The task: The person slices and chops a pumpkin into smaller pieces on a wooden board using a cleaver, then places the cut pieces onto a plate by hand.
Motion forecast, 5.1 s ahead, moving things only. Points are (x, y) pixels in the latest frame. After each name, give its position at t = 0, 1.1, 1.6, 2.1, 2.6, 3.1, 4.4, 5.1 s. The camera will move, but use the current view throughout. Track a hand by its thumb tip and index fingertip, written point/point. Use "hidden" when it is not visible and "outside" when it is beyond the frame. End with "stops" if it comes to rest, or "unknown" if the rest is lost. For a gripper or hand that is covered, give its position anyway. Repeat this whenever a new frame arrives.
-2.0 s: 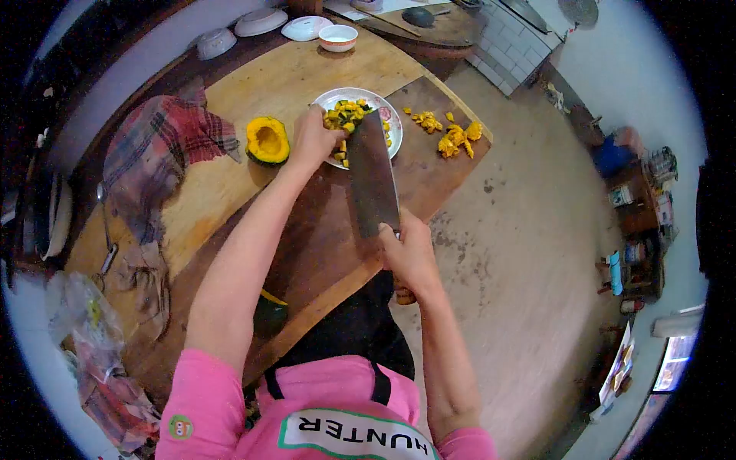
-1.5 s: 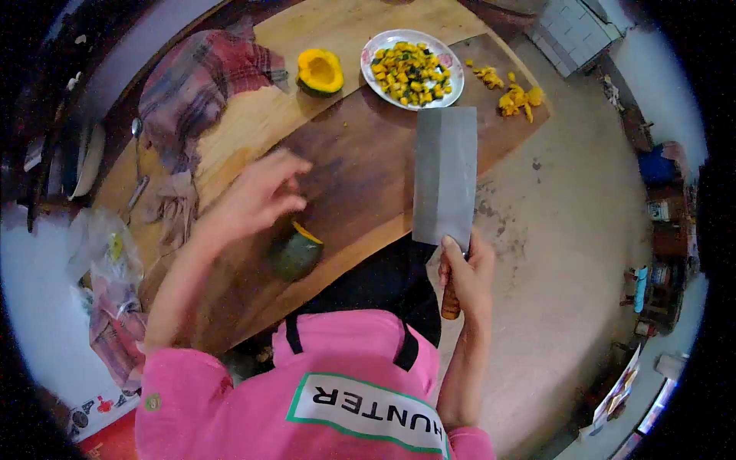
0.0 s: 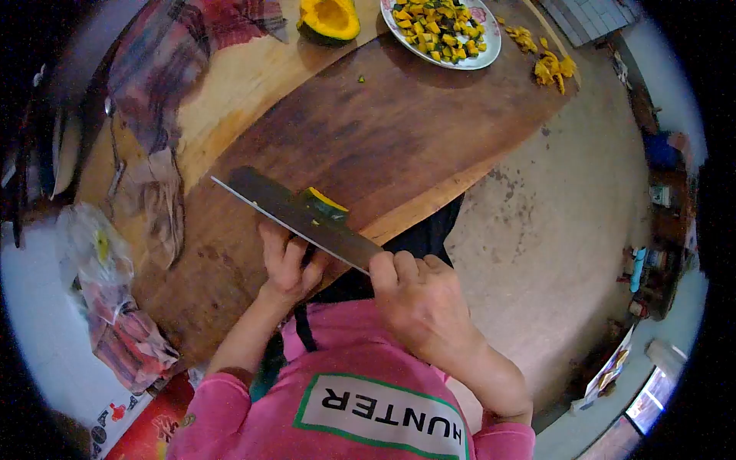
steel cleaver with wooden handle: (304, 221) (297, 201) (288, 187) (281, 190) (282, 183) (292, 191) (308, 151) (297, 228)
green-skinned pumpkin chunk: (322, 212) (321, 213) (316, 215) (322, 217) (316, 225) stops
left hand: (321, 242)/(313, 225) (327, 242)/(321, 235) (323, 234)/(319, 222) (324, 240)/(321, 230) (279, 212)/(269, 193) (247, 108)/(257, 90) (264, 239)/(255, 226) (316, 260)/(310, 240)
right hand: (384, 283)/(391, 276) (380, 266)/(375, 241) (361, 241)/(369, 227) (367, 253)/(362, 221) (358, 237)/(362, 221) (358, 241)/(362, 223) (384, 233)/(391, 220) (383, 292)/(386, 283)

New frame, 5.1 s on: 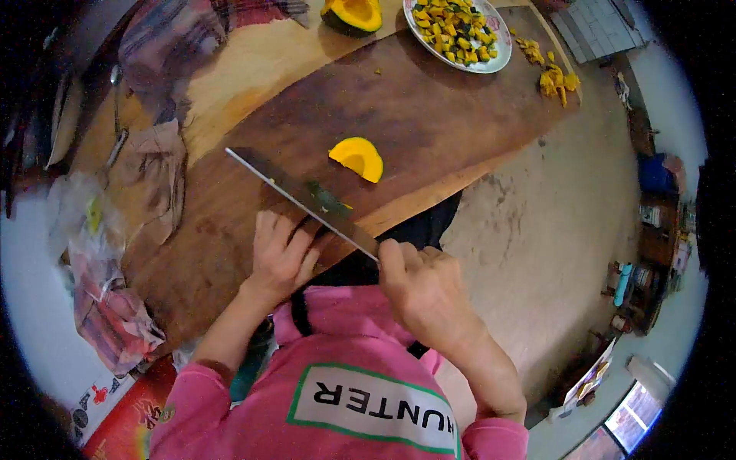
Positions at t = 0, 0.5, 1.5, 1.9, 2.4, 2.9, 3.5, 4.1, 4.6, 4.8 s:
steel cleaver with wooden handle: (308, 205) (300, 205) (389, 149) (457, 160) (506, 209) (492, 213) (449, 203) (392, 174) (371, 172) (370, 169)
green-skinned pumpkin chunk: (319, 209) (301, 218) (244, 137) stops
yellow pumpkin slice: (358, 158) (358, 158) (358, 158) (358, 158) (358, 158) (364, 166) (348, 173) (358, 182) stops
left hand: (321, 241)/(318, 220) (218, 118)/(211, 103) (256, 154)/(225, 113) (345, 234)/(358, 211) (448, 56)/(453, 43) (354, 175)/(378, 154) (349, 178)/(340, 158) (354, 209)/(360, 191) stops
right hand: (389, 274)/(393, 265) (382, 268)/(386, 260) (415, 243)/(427, 241) (460, 248)/(466, 244) (489, 277)/(489, 274) (477, 281)/(480, 269) (448, 274)/(452, 265) (404, 260)/(418, 263) (395, 254)/(406, 262) (397, 257)/(405, 259)

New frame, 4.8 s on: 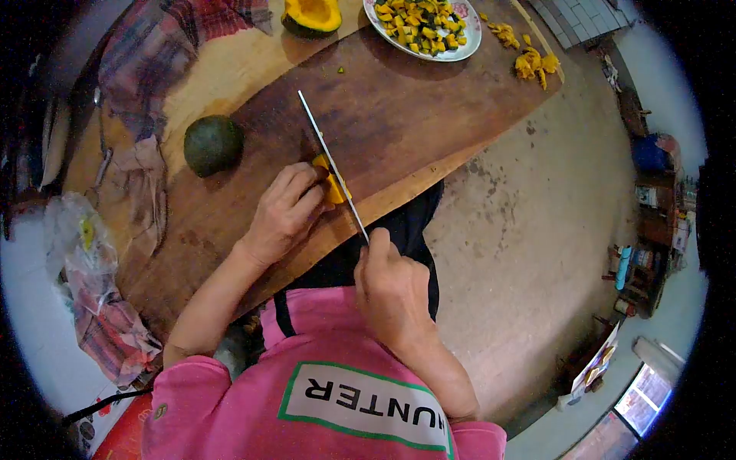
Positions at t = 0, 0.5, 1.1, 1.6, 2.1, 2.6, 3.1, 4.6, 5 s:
steel cleaver with wooden handle: (333, 169) (329, 159) (323, 146) (326, 142) (324, 157) (319, 164) (311, 156) (309, 163) (376, 139)
left hand: (324, 205)/(322, 190) (327, 204)/(319, 192) (328, 204)/(323, 190) (320, 206)/(320, 193) (317, 207)/(310, 194) (316, 206)/(308, 195) (310, 205)/(308, 193) (307, 204)/(303, 197) (310, 196)/(316, 178)
right hand: (367, 255)/(375, 257) (371, 254)/(377, 241) (360, 231)/(366, 216) (360, 218)/(368, 207) (356, 243)/(371, 230) (354, 246)/(365, 238) (349, 246)/(361, 223) (347, 243)/(354, 228) (391, 229)/(400, 222)

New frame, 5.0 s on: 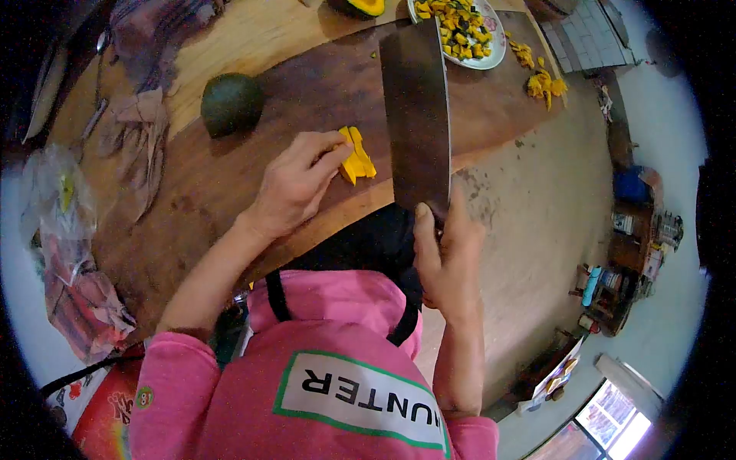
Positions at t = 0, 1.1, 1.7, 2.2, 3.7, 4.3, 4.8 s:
steel cleaver with wooden handle: (419, 124) (344, 153) (334, 149) (305, 111) (433, 128) (399, 157) (342, 140)
thin pumpkin strip with rind: hidden (328, 172) (331, 176) (308, 131) (325, 160) (333, 166) (327, 169)
left hand: (333, 170)/(345, 153) (312, 201)/(320, 183) (314, 202)/(320, 186) (308, 171)/(311, 160) (309, 168)/(330, 145) (325, 174)/(316, 161) (320, 181)/(316, 164)
right hand: (420, 210)/(430, 205) (371, 235)/(385, 231) (366, 232)/(378, 226) (346, 190)/(350, 181) (430, 204)/(433, 191) (404, 234)/(414, 226) (363, 225)/(378, 221)

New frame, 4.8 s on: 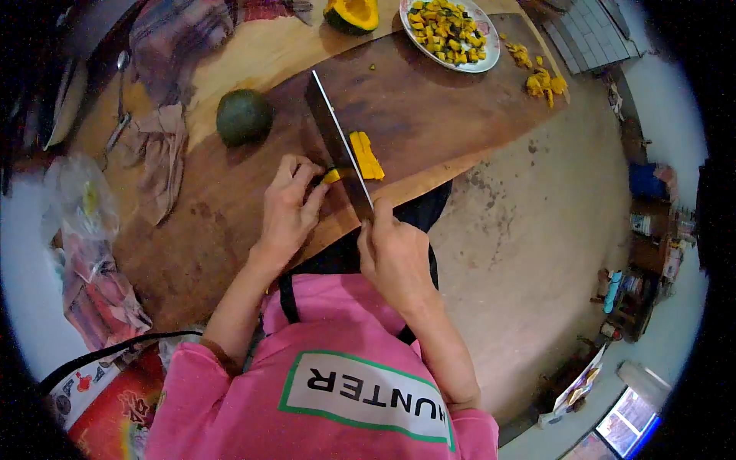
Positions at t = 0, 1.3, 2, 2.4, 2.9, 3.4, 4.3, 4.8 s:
steel cleaver with wooden handle: (340, 147) (324, 144) (431, 115) (423, 134) (332, 168) (405, 125) (350, 125) (344, 121)
yellow pumpkin slice: (366, 155) (366, 155) (370, 161) (374, 143) (235, 112) (341, 162) stops
thin pumpkin strip with rind: (330, 176) (326, 180) (353, 168) (353, 168) hidden hidden hidden hidden
left hand: (324, 187)/(319, 171) (318, 189)/(314, 176) (348, 155)/(374, 135) (353, 146)/(368, 131) (231, 134)/(223, 111) (326, 178)/(326, 154) stops
right hand: (363, 226)/(377, 222) (351, 224)/(364, 212) (426, 201)/(437, 193) (420, 215)/(434, 196) (373, 230)/(382, 223) (418, 199)/(432, 193) (379, 210)/(391, 199) (374, 203)/(383, 189)

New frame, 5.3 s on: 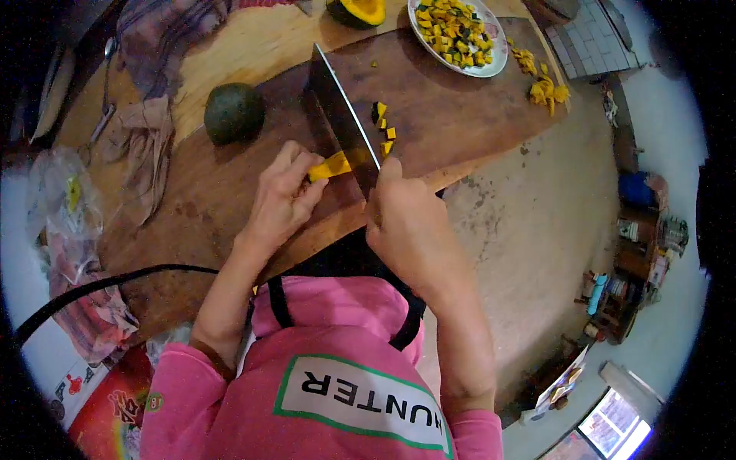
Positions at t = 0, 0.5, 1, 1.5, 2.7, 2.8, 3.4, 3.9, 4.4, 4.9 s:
steel cleaver with wooden handle: (346, 120) (343, 123) (338, 129) (345, 125) (351, 145) (353, 147) (338, 131) (333, 129) (351, 108) (358, 136)
yellow pumpkin slice: (330, 167) (330, 165) (326, 168) (325, 168) (328, 178) (328, 173) (322, 151) (326, 149) stops
left hand: (321, 179)/(319, 161) (322, 177)/(320, 158) (320, 177)/(319, 157) (323, 181)/(317, 160) (316, 187)/(312, 178) (314, 183)/(312, 174) (313, 163)/(311, 148) (313, 165)/(313, 147) (319, 160)/(326, 141) (322, 196)/(323, 181)
right hand: (377, 203)/(391, 187) (362, 215)/(374, 198) (362, 218)/(377, 203) (368, 207)/(382, 196) (364, 228)/(381, 215) (366, 230)/(382, 218) (366, 213)/(378, 207) (362, 217)/(375, 201) (373, 191)/(387, 186) (378, 216)/(392, 210)

